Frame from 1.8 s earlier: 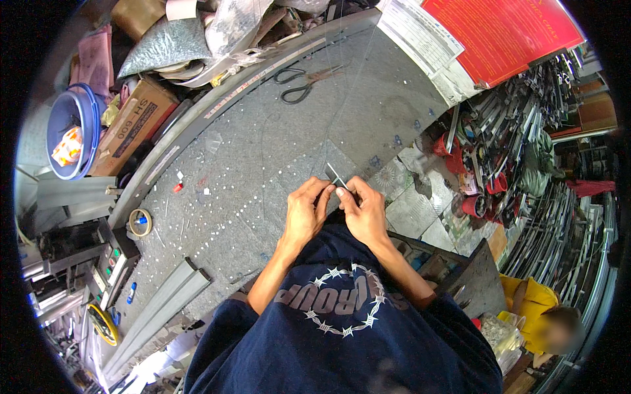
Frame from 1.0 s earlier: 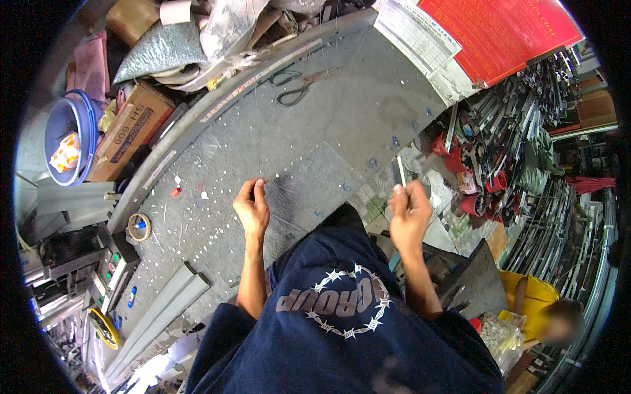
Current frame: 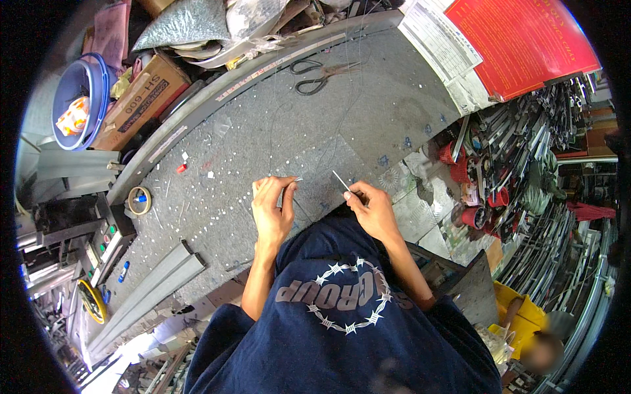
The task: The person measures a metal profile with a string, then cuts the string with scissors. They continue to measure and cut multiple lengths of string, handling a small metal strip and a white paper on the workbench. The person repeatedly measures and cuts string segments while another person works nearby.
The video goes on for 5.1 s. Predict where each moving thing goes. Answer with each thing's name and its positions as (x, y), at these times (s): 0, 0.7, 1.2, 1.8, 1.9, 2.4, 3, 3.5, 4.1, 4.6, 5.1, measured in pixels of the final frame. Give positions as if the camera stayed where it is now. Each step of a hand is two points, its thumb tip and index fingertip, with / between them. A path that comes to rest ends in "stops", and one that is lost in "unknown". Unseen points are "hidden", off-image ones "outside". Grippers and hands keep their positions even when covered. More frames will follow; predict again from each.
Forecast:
small metal blade strip: (341, 181) (250, 147) (250, 147) (250, 147) (250, 147) (250, 147) (250, 147) hidden hidden hidden hidden
thin grey string: (298, 180) (317, 203) (290, 196) (306, 186) (308, 187) (299, 178) (294, 180) (301, 184) (307, 188) (292, 201) (320, 215)
pinkish-white paper sheets: hidden hidden (538, 214) (538, 214) (538, 214) (538, 214) (444, 202) (286, 183) (239, 140) stops
left hand: (293, 185)/(293, 181) (312, 208)/(314, 207) (276, 189)/(284, 185) (286, 170)/(295, 170) (286, 169)/(295, 169) (281, 159)/(290, 158) (280, 160)/(288, 162) (306, 192)/(306, 192) (302, 190)/(306, 190) (279, 197)/(287, 196) (288, 222)/(296, 220)
right hand: (347, 193)/(351, 196) (323, 162)/(297, 164) (294, 205)/(290, 213) (315, 194)/(315, 201) (316, 195)/(318, 198) (428, 210)/(443, 197) (436, 220)/(434, 218) (311, 201)/(305, 200) (313, 162)/(308, 152) (297, 207)/(303, 217) (328, 213)/(325, 215)

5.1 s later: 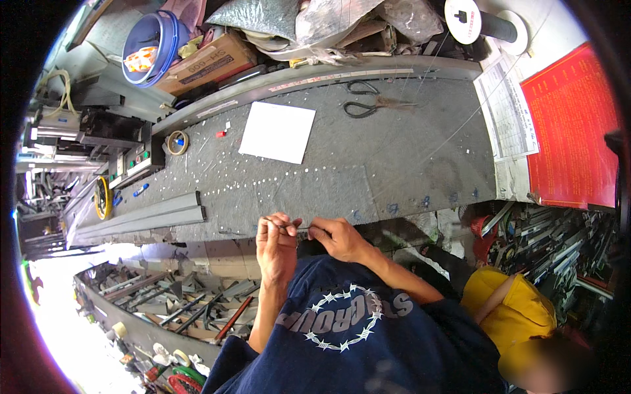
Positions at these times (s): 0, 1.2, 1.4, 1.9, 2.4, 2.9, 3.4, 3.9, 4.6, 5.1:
thin grey string: (302, 230) (239, 255) (233, 250) (237, 253) (271, 261) (266, 265) (295, 253) (292, 251) (255, 243) (235, 252)
left hand: (270, 222)/(277, 224) (171, 244)/(173, 240) (160, 250)/(163, 247) (146, 269)/(147, 264) (141, 280)/(142, 274) (142, 298)/(141, 290) (127, 289)/(127, 284) (111, 294)/(112, 288) (171, 243)/(171, 234) (239, 258)/(240, 261)
right hand: (310, 230)/(310, 231) (302, 260)/(306, 266) (317, 247)/(322, 252) (359, 224)/(355, 229) (333, 251)/(336, 258) (387, 225)/(391, 229) (456, 192)/(458, 195) (513, 152)/(510, 159) (257, 244)/(269, 243) (229, 256)/(242, 258)

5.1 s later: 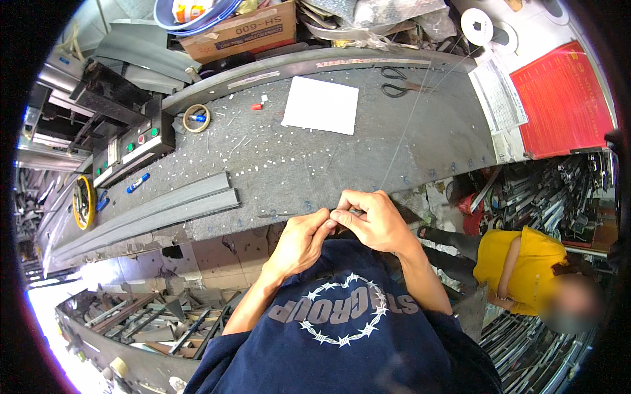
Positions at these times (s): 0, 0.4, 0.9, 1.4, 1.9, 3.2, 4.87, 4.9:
thin grey string: (331, 214) (345, 185) (278, 253) (291, 221) (260, 273) (314, 246) (307, 223) (313, 222)
left hand: (335, 221)/(329, 227) (278, 214)/(282, 237) (225, 245)/(233, 255) (142, 274)/(149, 279) (137, 289)/(142, 293) (312, 249)/(313, 252) (153, 263)/(150, 262) (165, 257)/(161, 255)
right hand: (334, 215)/(343, 218) (409, 162)/(419, 161) (320, 261)/(326, 261) (423, 177)/(430, 178) (350, 252)/(355, 256) (317, 245)/(324, 248) (404, 208)/(410, 214) (394, 214)/(400, 219)

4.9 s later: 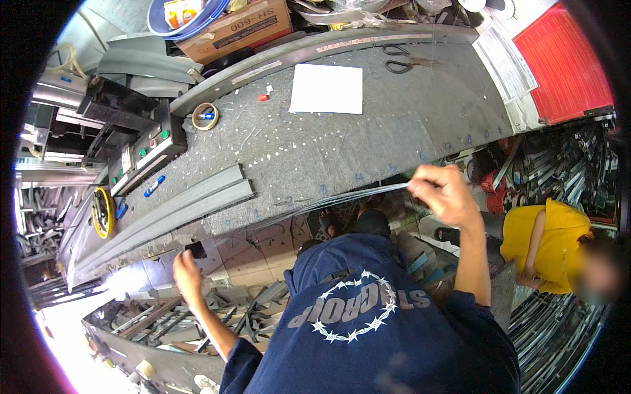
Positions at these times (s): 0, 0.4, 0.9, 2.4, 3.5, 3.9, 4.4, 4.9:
thin grey string: (325, 201) (346, 229) (349, 210) (288, 241) (312, 226) (353, 206) (333, 232) (331, 200)
left hand: (185, 254)/(181, 253) (341, 226)/(342, 236) (250, 243)/(261, 259) (157, 286)/(162, 292) (149, 286)/(156, 293) (293, 222)/(300, 210) (334, 237)/(328, 241) (269, 224)/(275, 235)
right hand: (409, 185)/(416, 191) (346, 228)/(360, 230) (439, 168)/(446, 168) (389, 200)/(392, 206) (445, 170)/(449, 181) (362, 201)/(367, 215) (334, 228)/(337, 242) (401, 179)/(409, 181)

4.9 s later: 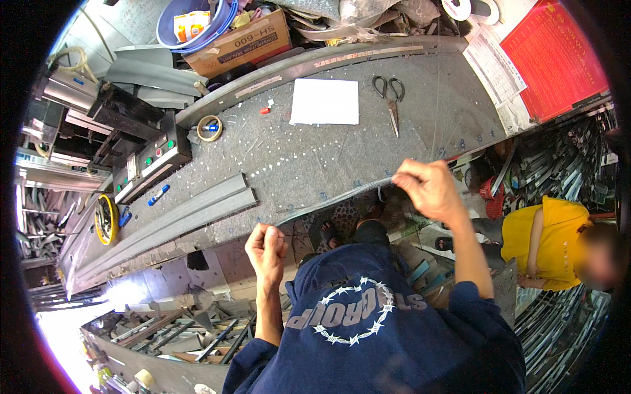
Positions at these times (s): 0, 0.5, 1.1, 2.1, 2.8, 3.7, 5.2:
thin grey string: (330, 202) (324, 244) (320, 186) (394, 118) (395, 113) (391, 116) (392, 98)
left hand: (271, 227)/(277, 238) (288, 244)/(291, 254) (230, 219)/(236, 230) (386, 126)/(384, 127) (382, 119)/(379, 121) (375, 130)/(370, 129) (383, 99)/(387, 99)
right hand: (395, 179)/(403, 182) (359, 240)/(364, 249) (395, 160)/(397, 166) (404, 114)/(404, 113) (408, 116)/(401, 110) (409, 106)/(411, 111) (399, 99)/(397, 101)

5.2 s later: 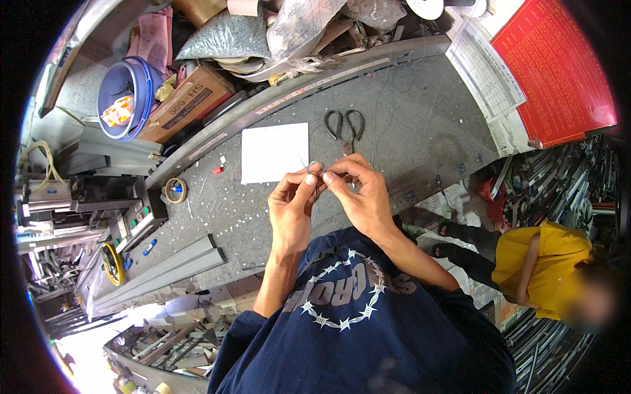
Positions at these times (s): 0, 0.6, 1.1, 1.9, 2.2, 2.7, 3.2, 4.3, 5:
small metal blade strip: hidden hidden hidden hidden hidden hidden hidden (252, 164) (279, 168)
thin grey string: (318, 175) (319, 187) (317, 193) (311, 201) (306, 208) (327, 214) (327, 215) (328, 216) (323, 209)
pinkish-white paper sheets: (275, 153) (275, 153) (275, 153) (275, 153) (275, 153) (252, 170) (250, 172) (330, 123) (330, 123)
left hand: (307, 179)/(311, 179) (314, 194)/(314, 189) (314, 201)/(314, 195) (307, 206)/(312, 208) (306, 211)/(308, 212) (322, 221)/(321, 222) (324, 221)/(322, 221) (326, 221)/(324, 219) (318, 214)/(318, 215)
right hand: (326, 177)/(327, 175) (319, 194)/(319, 198) (317, 197)/(321, 193) (307, 205)/(313, 200) (309, 174)/(318, 169) (290, 186)/(290, 178) (278, 168)/(280, 148) (255, 178)/(262, 162) (291, 165)/(286, 165)

